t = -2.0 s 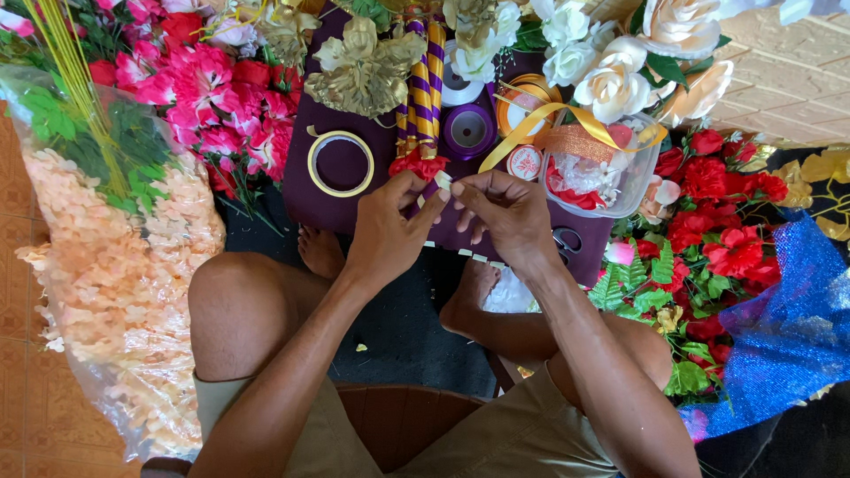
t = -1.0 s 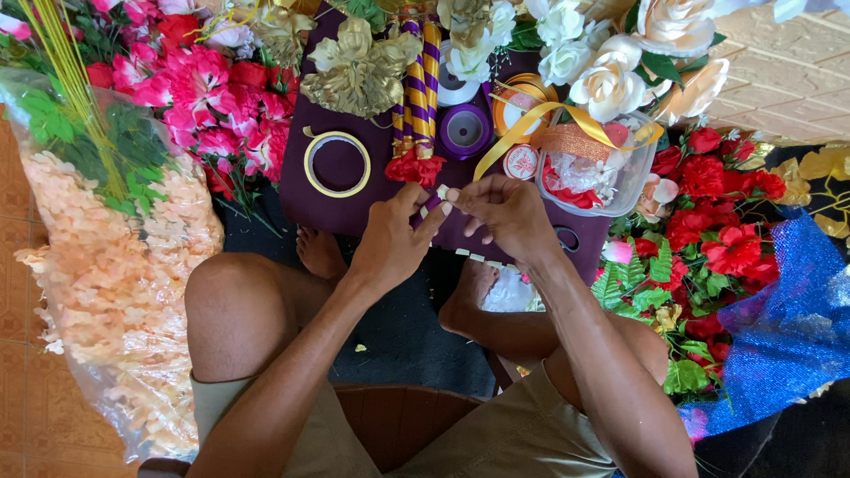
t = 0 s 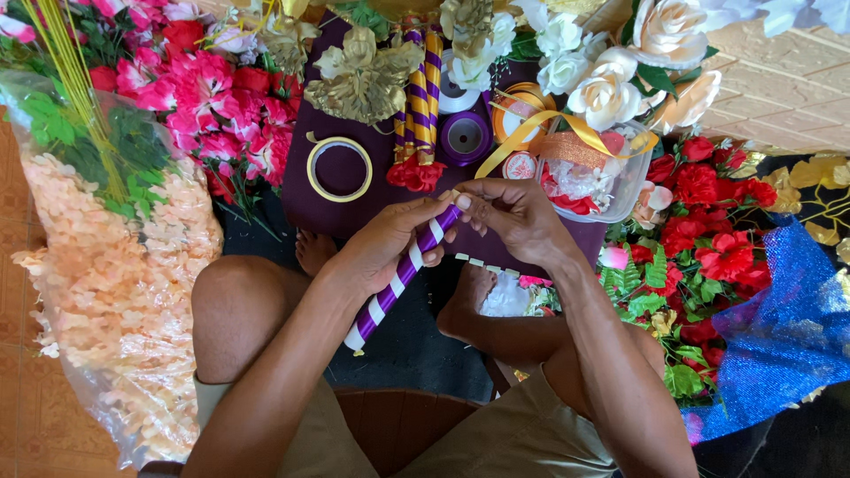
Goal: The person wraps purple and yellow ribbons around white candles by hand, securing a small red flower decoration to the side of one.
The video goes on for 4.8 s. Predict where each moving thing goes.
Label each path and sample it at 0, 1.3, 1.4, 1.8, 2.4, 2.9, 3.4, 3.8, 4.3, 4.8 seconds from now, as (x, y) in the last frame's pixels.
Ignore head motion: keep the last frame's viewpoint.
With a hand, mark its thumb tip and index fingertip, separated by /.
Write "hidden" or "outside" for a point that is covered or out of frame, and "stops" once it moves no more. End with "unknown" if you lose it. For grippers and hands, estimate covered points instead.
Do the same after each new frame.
white candle wrapped in purple ribbon: (404, 275) (431, 221) (437, 190) (355, 171) (418, 237) (432, 235) (436, 238) (443, 229) (440, 226) (448, 221)
yellow satin ribbon: (534, 122) (534, 122) (534, 122) (535, 122) (573, 129) (591, 152) (565, 165) (517, 198) (502, 197) (494, 200)
left hand: (457, 196)/(453, 215) (456, 202)/(459, 158) (467, 207)/(456, 124) (354, 100)/(379, 161) (438, 152)/(458, 196) (450, 162)/(470, 190) (462, 173)/(472, 177) (472, 181)/(477, 168) (481, 192)/(469, 171) (474, 178)/(468, 170)
right hand: (460, 202)/(451, 199) (518, 168)/(506, 172) (534, 152)/(516, 158) (487, 178)/(478, 170) (516, 145)/(512, 148) (514, 160)/(519, 162) (477, 178)/(487, 163) (483, 167)/(493, 161) (484, 162)/(490, 147) (478, 168)/(483, 151)

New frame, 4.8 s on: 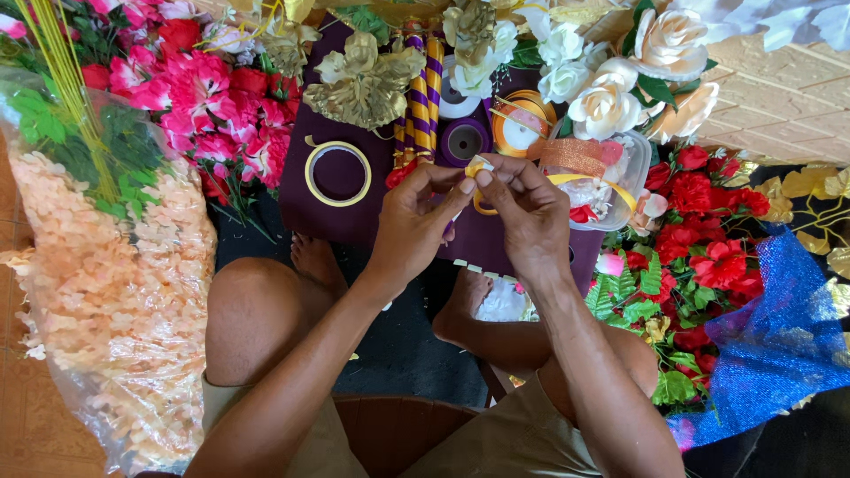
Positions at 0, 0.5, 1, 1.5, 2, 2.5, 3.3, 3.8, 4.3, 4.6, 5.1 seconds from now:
white candle wrapped in purple ribbon: (446, 228) (395, 253) (384, 274) (387, 270) (387, 271) (408, 255) (409, 255) (423, 227) (396, 260) stops
yellow satin ribbon: (494, 208) (459, 210) (487, 213) (486, 212) (488, 213) (488, 209) (499, 203) (484, 229) (507, 222) stops
small piece of white tape: hidden hidden hidden hidden hidden (489, 181) (464, 189) (484, 184) (479, 228) (475, 233) hidden
left hand: (473, 185)/(467, 176) (428, 189)/(434, 195) (387, 201)/(393, 213) (385, 207)/(386, 216) (384, 205)/(386, 215) (442, 201)/(448, 204) (446, 193)/(454, 206) (450, 209)/(449, 212) (464, 238)/(460, 235) stops
right hand: (478, 175)/(483, 157) (455, 190)/(466, 194) (425, 256)/(421, 257) (424, 255)/(423, 250) (430, 250)/(425, 250) (489, 183)/(491, 184) (462, 197)/(468, 186) (492, 188)/(494, 188) (487, 238)/(488, 231) (482, 240)/(482, 232) (479, 237)/(477, 221)

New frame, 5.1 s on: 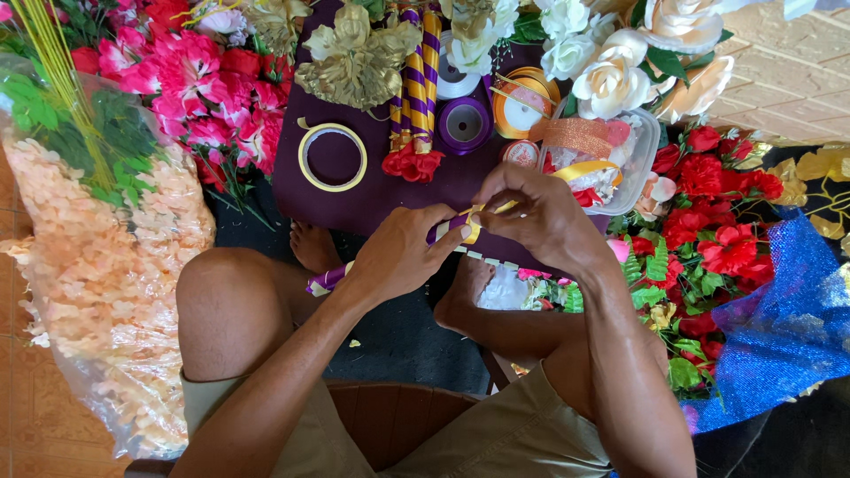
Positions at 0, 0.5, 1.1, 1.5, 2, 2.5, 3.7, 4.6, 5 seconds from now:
white candle wrapped in purple ribbon: (396, 252) (398, 252) (436, 248) (423, 263) (422, 274) (421, 277) (429, 259) (428, 266) (433, 258)
yellow satin ribbon: (503, 207) (475, 229) (478, 225) (475, 221) (483, 238) (480, 239) (485, 224) (492, 229) (496, 228)
left hand: (466, 229)/(462, 225) (465, 227)/(463, 220) (476, 206)/(471, 224) (471, 188)/(464, 221) (474, 189)/(475, 248) (473, 197)/(457, 248) (442, 175)/(452, 213) (444, 165)/(451, 224) (447, 157)/(466, 230)
right hand: (478, 223)/(477, 206) (478, 225)/(466, 208) (475, 222)/(468, 202) (460, 215)/(452, 190) (473, 223)/(466, 206) (464, 225)/(465, 209) (466, 200)/(471, 213) (460, 203)/(460, 202) (459, 201)/(453, 205)

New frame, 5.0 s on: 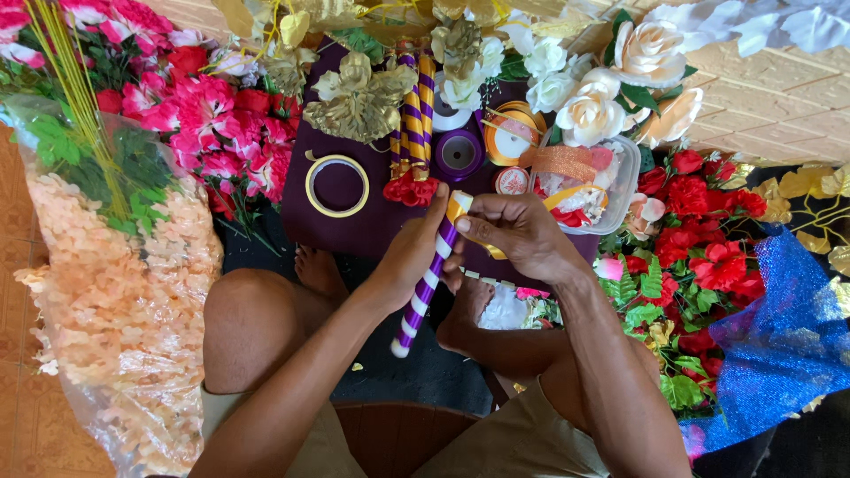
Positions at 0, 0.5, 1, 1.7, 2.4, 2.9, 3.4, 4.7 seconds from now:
white candle wrapped in purple ribbon: (430, 276) (427, 272) (430, 272) (436, 260) (432, 262) (437, 265) (430, 257) (433, 249)
left hand: (441, 183)/(461, 249) (431, 212)/(446, 234) (436, 195)/(450, 238) (441, 206)/(454, 247) (425, 205)/(444, 238) (441, 184)/(453, 253) (434, 209)/(454, 235) (450, 200)/(459, 243)
right hand: (454, 223)/(448, 226) (460, 220)/(465, 232) (459, 219)/(466, 230) (458, 216)/(457, 221) (460, 215)/(465, 226) (457, 219)/(453, 225) (445, 215)/(449, 226) (450, 214)/(449, 220)

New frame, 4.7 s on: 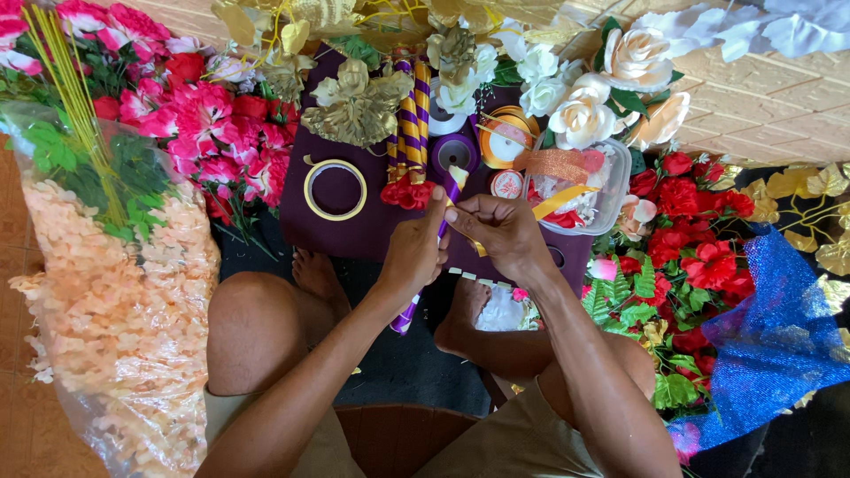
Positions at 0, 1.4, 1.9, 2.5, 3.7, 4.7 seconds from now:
white candle wrapped in purple ribbon: (430, 251) (428, 241) (432, 241) (440, 242) (439, 240) (437, 227)
yellow satin ribbon: (479, 247) (477, 249) (483, 248) (490, 249) (495, 258) (488, 250)
left hand: (446, 202)/(456, 245) (435, 204)/(455, 233) (426, 205)/(443, 233) (444, 189)/(460, 243) (441, 184)/(445, 244) (431, 205)/(445, 233)

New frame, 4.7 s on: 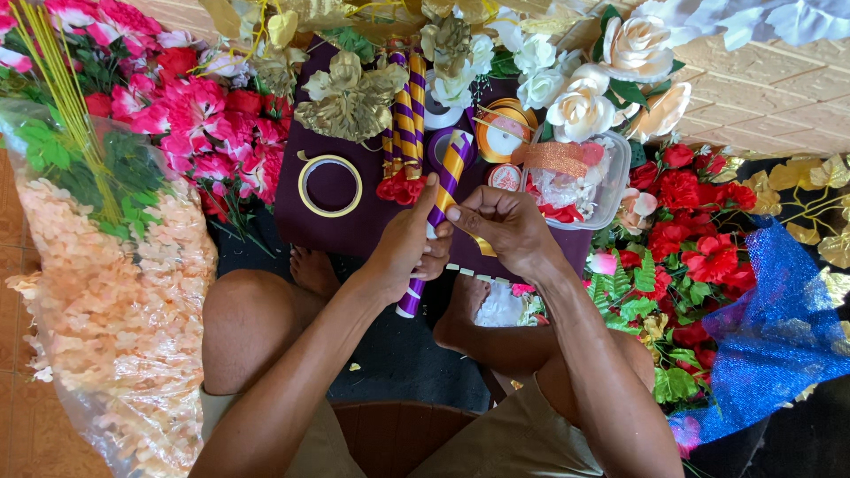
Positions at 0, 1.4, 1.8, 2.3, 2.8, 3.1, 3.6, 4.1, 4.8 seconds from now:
white candle wrapped in purple ribbon: (433, 224) (440, 221) (447, 215) (438, 211) (442, 213) (446, 214) (436, 202) (443, 206) (451, 203)
yellow satin ribbon: (485, 247) (478, 250) (472, 252) (470, 250) (473, 250) (476, 250) (459, 246) (484, 260) (480, 250)
left hand: (427, 202)/(441, 230) (427, 192)/(441, 236) (441, 186)/(456, 242) (445, 191)/(455, 234) (426, 187)/(440, 237) (438, 184)/(456, 243) (426, 190)/(438, 228) (431, 183)/(441, 238) (439, 203)/(448, 244)

